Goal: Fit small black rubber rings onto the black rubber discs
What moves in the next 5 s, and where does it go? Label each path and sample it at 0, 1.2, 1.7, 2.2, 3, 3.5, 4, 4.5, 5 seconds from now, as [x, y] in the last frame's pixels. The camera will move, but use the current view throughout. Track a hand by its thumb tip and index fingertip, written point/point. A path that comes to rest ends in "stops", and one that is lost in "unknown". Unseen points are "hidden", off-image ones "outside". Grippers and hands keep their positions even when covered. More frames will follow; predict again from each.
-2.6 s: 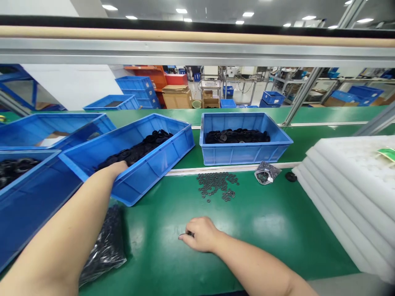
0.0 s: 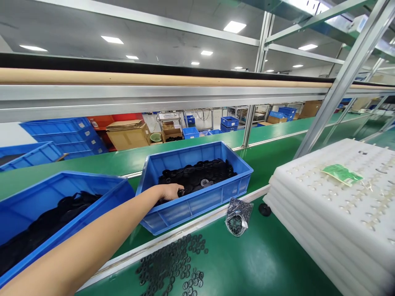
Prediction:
handful of black rubber discs: [181, 192] [170, 179] [72, 217] outside outside outside stops
left hand: [179, 205]/[183, 198] [177, 186]/[178, 179] [104, 200]/[101, 180] outside outside outside/[100, 295] unknown

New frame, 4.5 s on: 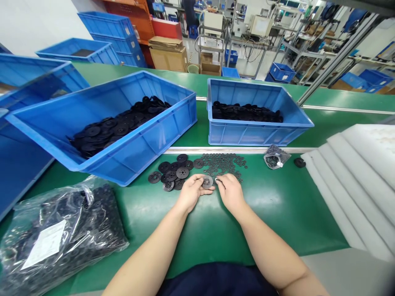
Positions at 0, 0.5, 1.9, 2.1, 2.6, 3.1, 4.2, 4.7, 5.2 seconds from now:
black rubber disc: [207, 182] [208, 184] [207, 186] [207, 186] [190, 175] hidden hidden hidden hidden
black rubber disc: [199, 164] [199, 164] [199, 164] [199, 164] [199, 164] [200, 167] [191, 177] [206, 185] [206, 185]
small black rubber ring: [218, 181] [211, 182] [209, 183] [209, 183] hidden hidden hidden hidden hidden
left hand: [207, 176]/[206, 178] [213, 182]/[210, 181] [207, 177]/[208, 182] [211, 180]/[210, 184] [194, 173]/[192, 172] [203, 171]/[199, 164] [200, 174]/[195, 178] [188, 173]/[192, 168] [194, 176]/[196, 170]
right hand: [218, 181]/[214, 179] [212, 185]/[207, 187] [212, 185]/[209, 182] [211, 186]/[208, 185] [223, 180]/[221, 177] [221, 179]/[219, 180] [213, 185]/[210, 178] stops

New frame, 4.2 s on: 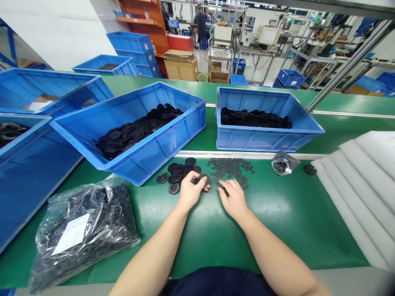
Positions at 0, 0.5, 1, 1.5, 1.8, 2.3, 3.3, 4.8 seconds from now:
black rubber disc: [201, 179] [214, 187] [214, 187] [214, 187] [214, 187] hidden hidden hidden
black rubber disc: hidden hidden [197, 174] [199, 177] [207, 181] [216, 189] [217, 194] [206, 187]
left hand: [208, 177]/[202, 181] [196, 176]/[200, 171] [201, 179]/[203, 173] [206, 176]/[203, 181] [209, 177]/[209, 184] [218, 184]/[218, 192] [215, 190]/[213, 185] [209, 191]/[205, 186]
right hand: [220, 189]/[217, 181] [218, 191]/[217, 185] [219, 190]/[217, 183] [221, 187]/[219, 185] [223, 186]/[222, 187] [218, 190]/[215, 190] [216, 199]/[217, 191] [227, 184]/[224, 183]

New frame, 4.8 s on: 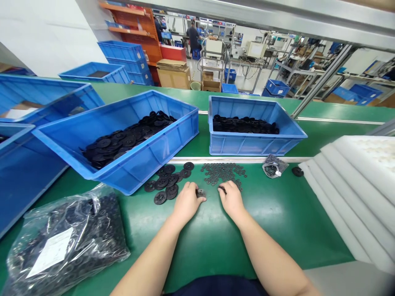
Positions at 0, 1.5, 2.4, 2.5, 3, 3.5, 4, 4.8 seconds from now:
black rubber disc: [200, 193] [125, 131] hidden hidden hidden hidden hidden hidden
black rubber disc: hidden hidden [196, 178] [196, 178] [204, 185] [210, 191] [204, 191] [187, 189]
left hand: [203, 197]/[199, 192] [136, 132]/[130, 130] [192, 181]/[191, 172] [192, 184]/[193, 178] [205, 183]/[203, 184] [213, 191]/[211, 191] [208, 189]/[203, 189] [190, 191]/[187, 186]
right hand: [221, 188]/[218, 188] [216, 189]/[213, 185] [216, 189]/[214, 183] [215, 188]/[213, 184] [219, 189]/[216, 189] [213, 193]/[209, 196] [215, 193]/[214, 186] [222, 186]/[220, 184]

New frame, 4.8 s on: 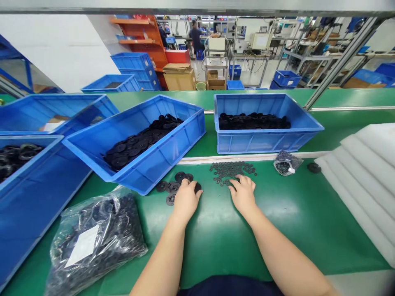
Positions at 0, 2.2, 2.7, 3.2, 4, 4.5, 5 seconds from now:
black rubber disc: hidden hidden [194, 182] [190, 182] [216, 195] [213, 191] [198, 192]
left hand: [200, 191]/[197, 185] [182, 177]/[178, 170] [197, 181]/[193, 178] [198, 180]/[189, 181] [223, 192]/[224, 196] [217, 189]/[218, 192] [197, 185]/[194, 182]
right hand: [231, 185]/[229, 183] [218, 196]/[218, 189] [225, 191]/[223, 191] [227, 190]/[227, 191] [218, 196]/[215, 196] [219, 196]/[217, 190] [225, 192]/[222, 190]

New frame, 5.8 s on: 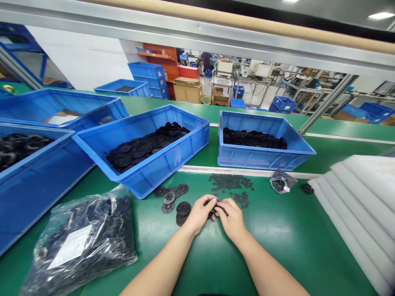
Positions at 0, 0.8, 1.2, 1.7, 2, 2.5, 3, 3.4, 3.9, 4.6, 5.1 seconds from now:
black rubber disc: [213, 206] [182, 190] hidden hidden hidden hidden hidden hidden hidden hidden hidden
black rubber disc: hidden hidden hidden [210, 200] [214, 206] [208, 200] [186, 195] hidden hidden hidden hidden
black rubber disc: hidden hidden hidden hidden hidden hidden hidden [173, 195] [187, 193] [212, 201] [215, 204]
left hand: [219, 200]/[218, 201] [187, 188]/[188, 183] [185, 193]/[186, 185] [213, 199]/[212, 201] [219, 203]/[217, 206] [212, 198]/[206, 201] [189, 191]/[185, 185] [180, 194]/[176, 188] [190, 193]/[186, 187] [214, 199]/[214, 194] [219, 204]/[220, 200]
right hand: [219, 207]/[214, 206] [215, 206]/[216, 194] [223, 204]/[220, 202] [221, 205]/[217, 204] [220, 208]/[216, 206] [223, 207]/[222, 200] [234, 201]/[234, 201] [233, 201]/[233, 196] [232, 198]/[230, 199] [220, 206]/[218, 204] [220, 207]/[215, 206]

